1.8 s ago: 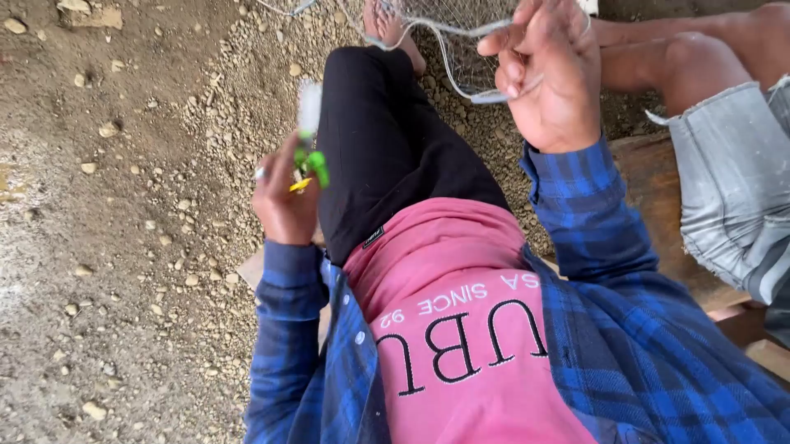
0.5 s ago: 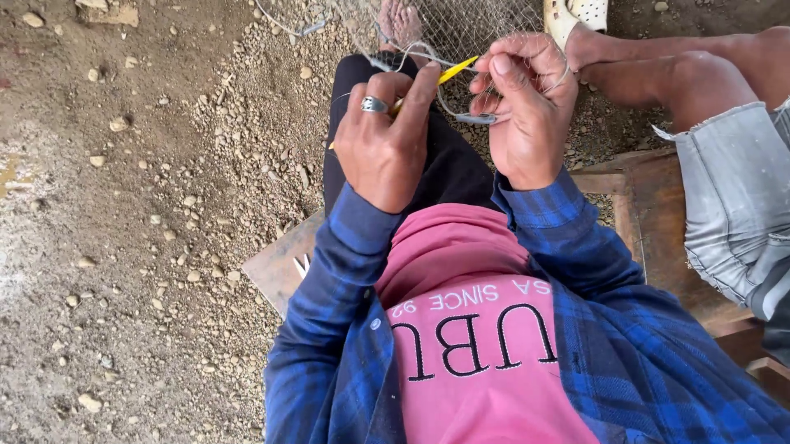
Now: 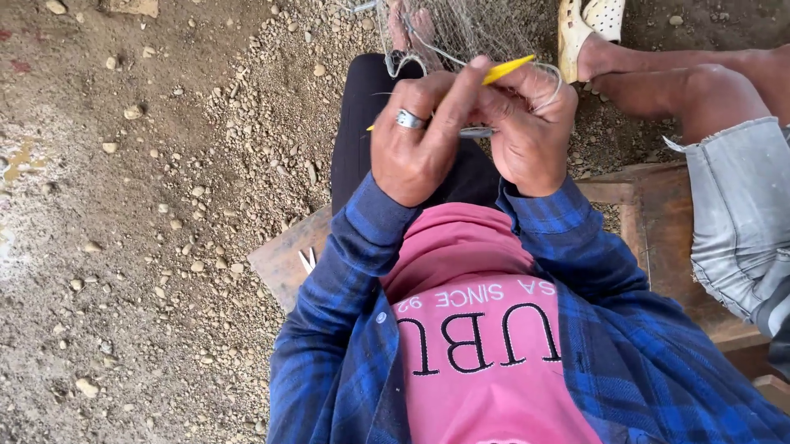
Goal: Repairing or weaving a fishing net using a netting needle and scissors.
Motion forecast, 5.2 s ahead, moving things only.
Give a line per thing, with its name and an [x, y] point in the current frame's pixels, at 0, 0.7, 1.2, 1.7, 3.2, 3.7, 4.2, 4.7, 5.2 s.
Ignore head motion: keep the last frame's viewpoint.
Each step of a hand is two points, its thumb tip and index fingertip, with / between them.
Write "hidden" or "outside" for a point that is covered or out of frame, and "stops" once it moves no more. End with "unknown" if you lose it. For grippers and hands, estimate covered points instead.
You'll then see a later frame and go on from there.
yellow netting needle: [451, 92] [599, 185] [559, 176] [376, 97] [589, 195] [615, 262] [628, 267] [638, 271] [641, 276]
fishing net with weighted cord: [463, 37] [468, 61] [459, 67] [474, 58] [467, 66] [461, 64] [472, 68] [476, 57] [468, 55]
left hand: [460, 94]/[475, 67] [633, 206]/[636, 209] [543, 186]/[570, 166] [376, 88]/[386, 64] [612, 222]/[624, 224] [642, 279]/[648, 285] [653, 281]/[664, 289] [661, 284]/[674, 297] [664, 286]/[678, 299]
right hand: [475, 87]/[476, 81] [490, 74]/[482, 73] [494, 77]/[493, 76] [512, 65]/[516, 64] [491, 88]/[485, 78] [494, 77]/[497, 70] [502, 79]/[503, 74] [511, 69]/[510, 63] [505, 78]/[505, 69]

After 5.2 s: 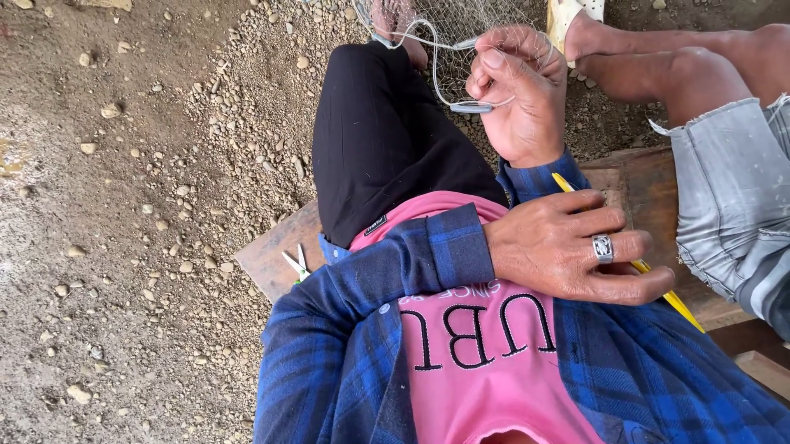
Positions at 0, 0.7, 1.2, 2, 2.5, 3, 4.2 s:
yellow netting needle: [630, 254] [636, 262] [643, 265] [666, 289] [670, 293] [403, 106] [446, 74]
fishing net with weighted cord: [451, 35] [450, 37] [446, 45] [437, 52] [435, 48] [420, 56] [429, 29]
left hand: [652, 263]/[667, 276] [657, 269]/[672, 284] [661, 272]/[679, 288] [672, 281]/[709, 316] [674, 280]/[712, 318] [393, 120]/[416, 90] [428, 115]/[438, 86]
right hand: [489, 57]/[489, 48] [481, 55]/[483, 47] [473, 71]/[476, 70] [471, 70]/[472, 72] [468, 69]/[466, 70] [464, 97]/[452, 97] [452, 86]/[446, 77]

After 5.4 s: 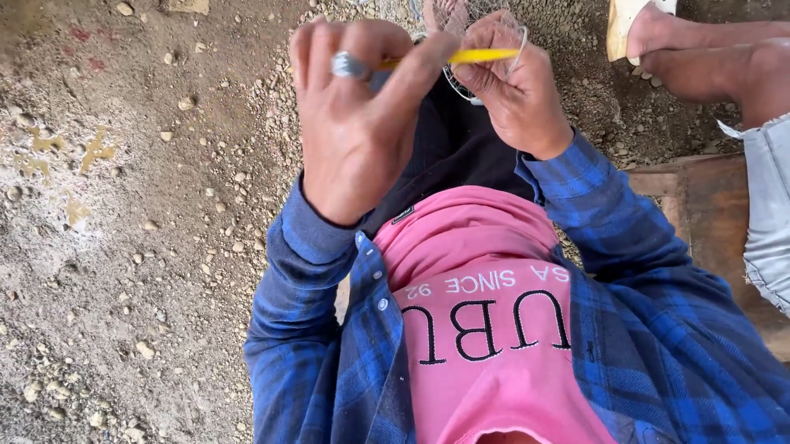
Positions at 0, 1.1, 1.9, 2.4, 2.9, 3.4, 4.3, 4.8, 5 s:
yellow netting needle: [426, 59] [477, 241] [430, 120] [442, 103] [450, 69] [369, 71] [344, 180] [459, 202] [469, 207]
fishing net with weighted cord: [457, 27] [435, 51] [472, 41] [474, 35] [450, 16] [457, 42] [439, 45] [442, 60] [440, 63]
left hand: [416, 62]/[444, 36] [490, 251]/[508, 247] [427, 124]/[439, 100] [433, 118]/[449, 89] [471, 78]/[466, 46] [404, 58]/[435, 54] [354, 201]/[359, 171] [463, 202]/[491, 176] [472, 208]/[495, 181]
right hand: [458, 69]/[460, 68] [459, 91]/[459, 88] [485, 84]/[482, 81] [487, 83]/[479, 71] [481, 75]/[473, 52] [481, 68]/[479, 73] [467, 85]/[464, 83] [463, 109]/[462, 110] [470, 111]/[467, 112]

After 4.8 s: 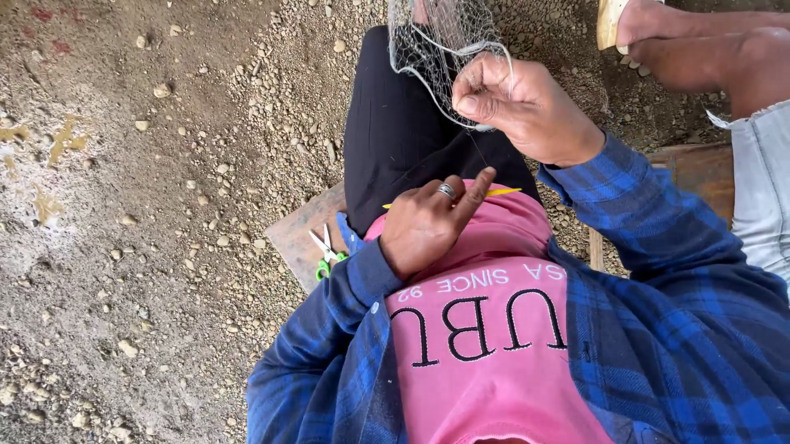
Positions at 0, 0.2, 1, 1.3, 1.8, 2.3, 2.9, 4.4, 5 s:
yellow netting needle: [454, 199] [465, 203] [439, 96] [478, 39] [389, 43] [393, 101] [494, 233] [405, 120] [413, 126]
fishing net with weighted cord: [438, 49] [436, 52] [460, 26] outside [458, 12] [448, 38] [430, 49] [465, 38] [455, 51]
left hand: [458, 198]/[488, 172] [468, 205]/[492, 177] [422, 112]/[445, 85] [456, 76]/[469, 36] [380, 60]/[414, 9] [428, 88]/[445, 80] [510, 263]/[516, 259] [413, 137]/[416, 102] [404, 120]/[440, 105]
right hand: [460, 103]/[459, 103] [468, 104]/[464, 105] [487, 80]/[479, 65] [483, 66]/[483, 62] [463, 66]/[461, 62] [473, 79]/[466, 82] [455, 96]/[448, 98] [498, 81]/[488, 93] [498, 97]/[482, 98]

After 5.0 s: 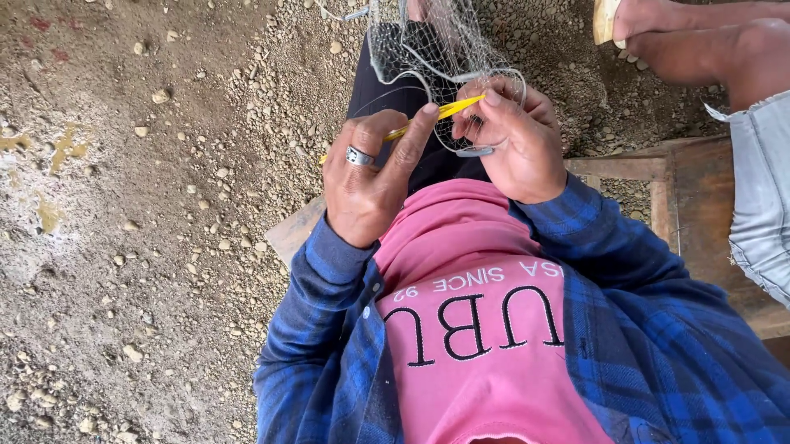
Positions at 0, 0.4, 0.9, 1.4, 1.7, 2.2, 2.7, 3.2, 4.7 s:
yellow netting needle: [404, 128] [450, 99] [384, 199] [450, 211] [420, 120] [426, 118] [434, 57] [666, 275] [709, 316]
fishing net with weighted cord: [444, 52] [425, 34] [425, 31] [412, 54] [462, 26] [436, 39] [404, 28] [477, 13] [471, 42]
left hand: [395, 123]/[429, 107] [455, 102]/[469, 78] [380, 209]/[384, 182] [448, 217]/[465, 186] [410, 136]/[415, 101] [421, 131]/[422, 101] [436, 76]/[433, 56] [686, 273]/[709, 291] [698, 318]/[739, 306]
right hand: [489, 97]/[473, 98] [455, 98]/[452, 110] [466, 57]/[450, 69] [444, 95]/[450, 97] [471, 76]/[471, 74] [455, 89]/[458, 86] [442, 94]/[444, 89] [548, 20]/[538, 23] [523, 79]/[521, 58]

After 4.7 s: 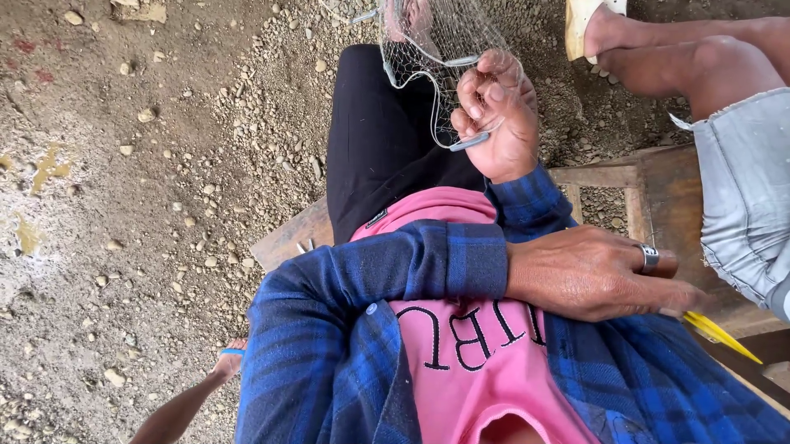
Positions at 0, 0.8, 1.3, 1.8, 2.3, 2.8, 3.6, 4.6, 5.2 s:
yellow netting needle: [673, 308] [393, 103] [395, 95] [410, 97] [463, 68] [334, 79] [375, 368] [469, 250] [346, 58]
fishing net with weighted cord: [438, 55] [428, 45] [425, 32] [429, 32] [401, 5] [416, 49] [401, 47] [435, 47] [435, 42]
left hand: [662, 311]/[700, 298] [371, 114]/[400, 85] [373, 113]/[399, 83] [387, 111]/[414, 90] [482, 64]/[482, 51] [382, 70]/[415, 66] [370, 352]/[406, 358] [482, 258]/[514, 216] [398, 58]/[423, 55]
right hand: [488, 89]/[486, 70] [467, 71]/[456, 8] [455, 70]/outside [456, 78]/outside [433, 73]/outside [455, 65]/[431, 12] [436, 78]/[432, 11] [455, 121]/[498, 28] [476, 74]/[465, 17]

